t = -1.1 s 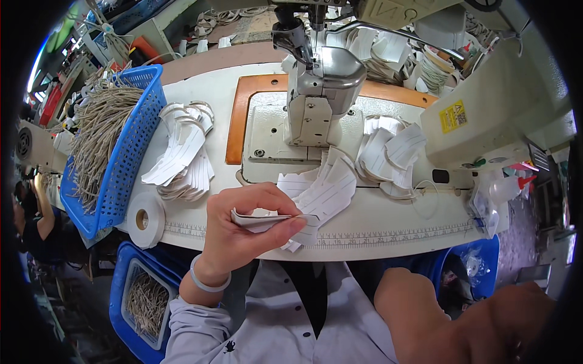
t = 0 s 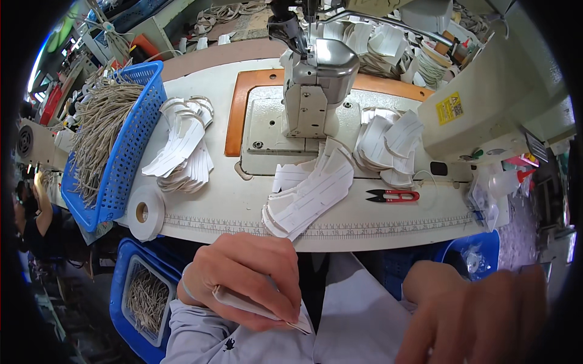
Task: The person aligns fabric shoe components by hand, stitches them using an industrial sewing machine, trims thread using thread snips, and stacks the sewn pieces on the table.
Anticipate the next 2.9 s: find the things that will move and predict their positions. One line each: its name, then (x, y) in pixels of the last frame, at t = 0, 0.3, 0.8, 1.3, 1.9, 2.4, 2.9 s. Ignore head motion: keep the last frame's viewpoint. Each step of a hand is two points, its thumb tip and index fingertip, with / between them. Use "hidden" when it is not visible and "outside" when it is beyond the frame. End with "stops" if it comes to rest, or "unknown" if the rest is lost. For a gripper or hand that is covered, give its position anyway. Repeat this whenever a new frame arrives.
white fabric shoe piece: (260, 308) (258, 304) (261, 296) (280, 293) (282, 274) (263, 249) (246, 195)
left hand: (291, 324)/(293, 317) (290, 322)/(294, 311) (293, 314)/(295, 300) (304, 306)/(303, 295) (305, 285)/(306, 277) (286, 259)/(286, 248) (278, 205)/(275, 198)
right hand: (511, 330)/(473, 310) (495, 347)/(472, 316) outside/(478, 322) outside/(480, 335) outside unknown

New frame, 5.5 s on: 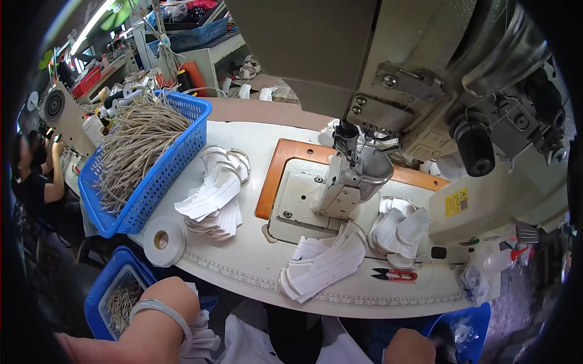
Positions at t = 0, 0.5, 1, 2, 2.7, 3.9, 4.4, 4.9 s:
white fabric shoe piece: hidden hidden outside outside hidden (294, 273) (325, 159) (326, 165)

